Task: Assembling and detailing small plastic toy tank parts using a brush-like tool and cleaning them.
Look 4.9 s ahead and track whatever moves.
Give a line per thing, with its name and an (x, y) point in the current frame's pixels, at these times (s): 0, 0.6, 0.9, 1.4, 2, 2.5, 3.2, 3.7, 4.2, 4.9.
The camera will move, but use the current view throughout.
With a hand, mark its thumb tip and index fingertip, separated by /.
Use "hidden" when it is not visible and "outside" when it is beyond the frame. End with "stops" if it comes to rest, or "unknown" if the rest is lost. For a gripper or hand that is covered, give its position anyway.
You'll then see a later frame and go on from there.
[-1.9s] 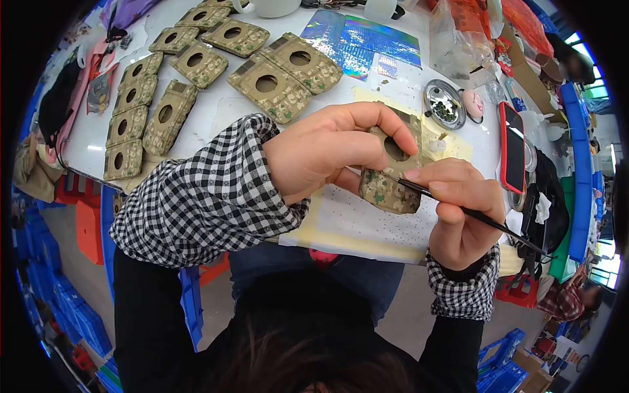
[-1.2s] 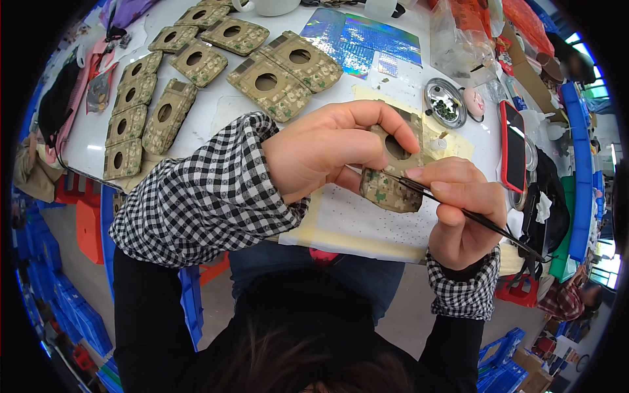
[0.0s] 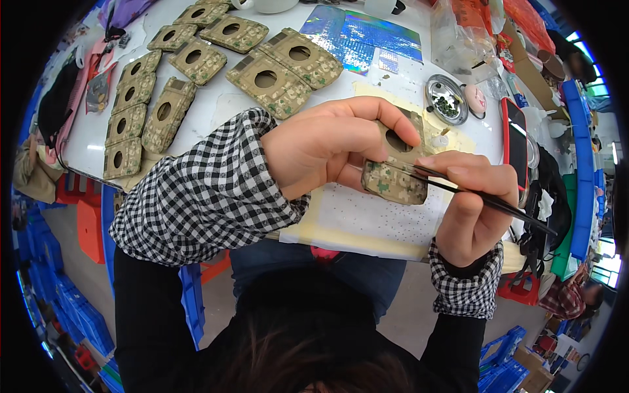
camouflage toy tank hull: (397, 158) (394, 137) (394, 139) (393, 136) (393, 138) (395, 134) (396, 139) (397, 140) (398, 140) (391, 132)
black tweezers: (479, 196) (506, 187) (509, 186) (510, 186) (510, 188) (510, 189) (480, 182) (478, 183) (478, 182) (517, 194)
left hand: (386, 152)/(411, 138) (377, 128)/(403, 115) (377, 131)/(401, 115) (370, 123)/(400, 114) (376, 132)/(399, 118) (376, 120)/(402, 112) (375, 120)/(405, 111) (377, 124)/(406, 114) (379, 123)/(407, 115) (372, 119)/(399, 110)
right hand: (454, 200)/(458, 173) (513, 200)/(493, 159) stops

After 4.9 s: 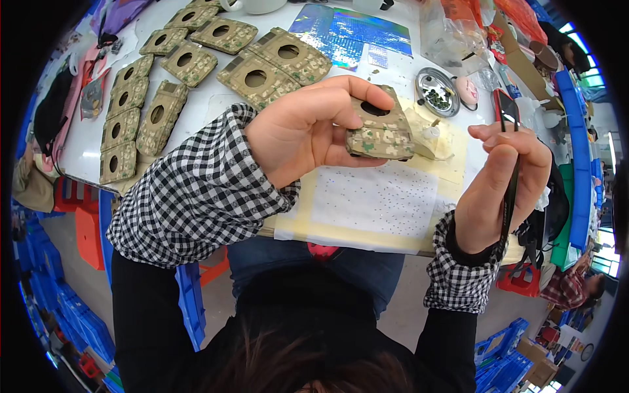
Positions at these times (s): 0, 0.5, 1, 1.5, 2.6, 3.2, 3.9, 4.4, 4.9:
black tweezers: (510, 182) (521, 147) (517, 132) (500, 152) (465, 153) (507, 166) (469, 158) (464, 156) (485, 161)
thin glue needle with tan handle: (435, 123) (435, 123) (435, 123) (435, 123) (436, 121) (471, 124) (419, 122) (414, 122) (453, 122)
left hand: (359, 113)/(388, 103) (361, 117)/(390, 106) (355, 119)/(387, 106) (359, 119)/(388, 111) (358, 118)/(386, 111) (355, 112)/(386, 111) (362, 119)/(395, 116) (361, 119)/(393, 116) (361, 120)/(389, 117)
right hand: (509, 144)/(503, 132) (505, 128)/(526, 137) (496, 126)/(522, 135) (485, 108)/(487, 110) (436, 125)/(444, 118) (476, 121)/(483, 119) (431, 132)/(430, 122) (426, 130)/(427, 122) (463, 118)/(471, 119)

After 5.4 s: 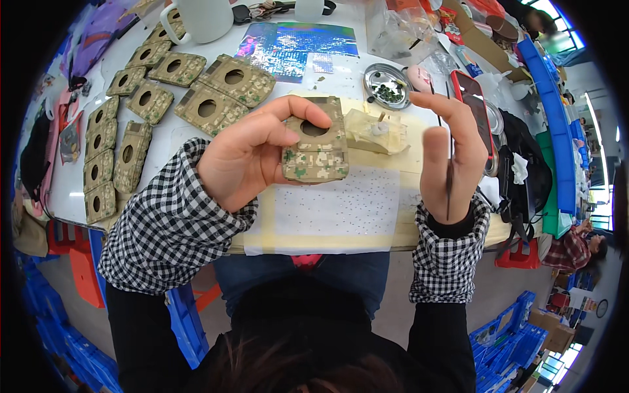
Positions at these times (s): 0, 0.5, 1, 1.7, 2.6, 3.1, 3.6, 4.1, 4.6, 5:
camouflage toy tank hull: (316, 141) (315, 146) (311, 139) (304, 124) (306, 132) stops
black tweezers: (450, 162) (433, 202) (443, 200) (436, 194) (423, 195) stops
left hand: (290, 133)/(322, 122) (294, 137)/(322, 128) (287, 129)/(315, 121) (284, 111)/(311, 105) (283, 116)/(313, 110) stops
right hand: (415, 127)/(424, 99) (412, 240)/(437, 159) (402, 203)/(409, 179) (400, 192)/(401, 177) (391, 201)/(385, 197) (384, 204)/(381, 201) stops

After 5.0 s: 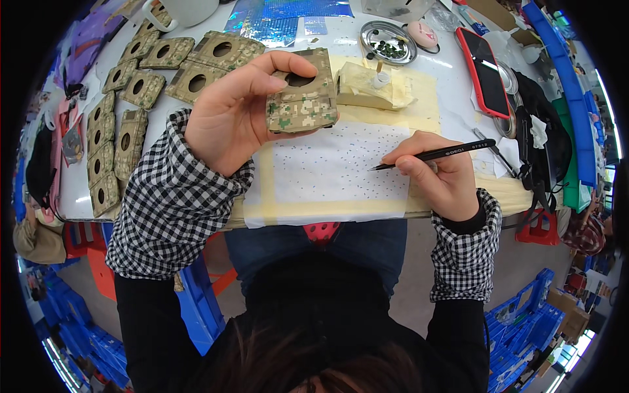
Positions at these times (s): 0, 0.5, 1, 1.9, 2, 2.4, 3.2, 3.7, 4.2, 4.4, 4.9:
camouflage toy tank hull: (302, 91) (301, 93) (305, 93) (311, 101) stops
black tweezers: (434, 154) (435, 156) (439, 156) (411, 82) (409, 82) (409, 83) (411, 83) (412, 83) (410, 81) stops
left hand: (273, 76)/(309, 65) (274, 77)/(308, 67) (275, 78)/(312, 68) (293, 89)/(322, 76) (293, 89)/(322, 76) (301, 91)/(324, 77) (304, 97)/(319, 79) (301, 94)/(320, 78) stops
right hand: (397, 163)/(393, 160) (397, 165)/(394, 162) (402, 162)/(397, 159) (350, 98)/(339, 89) (348, 100)/(338, 89) (346, 104)/(340, 89) (352, 99)/(345, 88) (354, 97)/(346, 88) unknown

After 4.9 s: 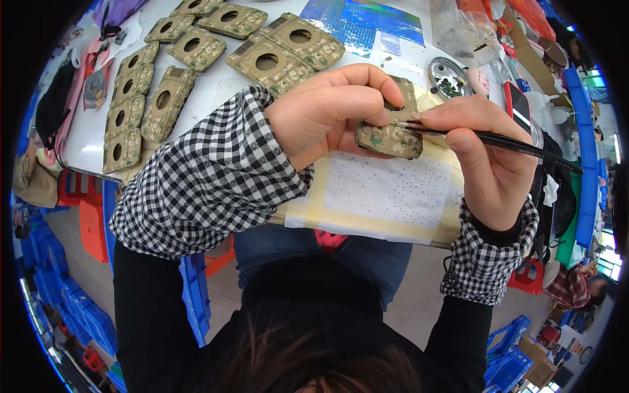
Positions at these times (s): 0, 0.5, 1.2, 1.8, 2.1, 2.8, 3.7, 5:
black tweezers: (489, 139) (528, 154) (499, 152) (493, 151) (487, 150) stops
thin glue needle with tan handle: (451, 109) (451, 109) (463, 109) (441, 117) (434, 118) (438, 118) (432, 119) (432, 119)
left hand: (384, 109)/(398, 100) (378, 93)/(395, 98) (376, 87)/(394, 96) (379, 94)/(398, 104) stops
right hand: (453, 135)/(435, 121) (520, 110)/(505, 95) (472, 112)/(482, 104) (465, 118)/(460, 111) (454, 121)/(454, 116) (461, 121)/(458, 115) (453, 122)/(454, 116) (455, 120)/(454, 115)

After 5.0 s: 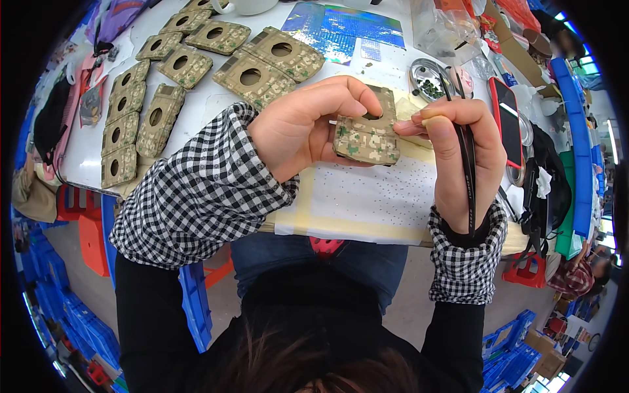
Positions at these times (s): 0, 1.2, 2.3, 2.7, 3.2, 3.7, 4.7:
camouflage toy tank hull: (368, 127) (357, 116) (357, 115) (357, 116) (357, 120) (363, 124) (363, 125)
black tweezers: (466, 149) (467, 224) (450, 209) (454, 206) (482, 127) (473, 136) (470, 139)
thin glue needle with tan handle: (410, 121) (431, 111) (431, 111) (431, 111) hidden hidden hidden
left hand: (357, 101)/(377, 109) (346, 87)/(366, 97) (341, 82)/(368, 94) (342, 83)/(367, 95) (351, 99)/(368, 101) (367, 114)/(374, 104) (369, 113)/(375, 105)
right hand: (431, 120)/(431, 115) (434, 204)/(454, 167) (419, 205)/(419, 201) (431, 201)/(429, 197) (449, 118)/(434, 117) (437, 129)/(430, 124) (424, 135)/(424, 123)

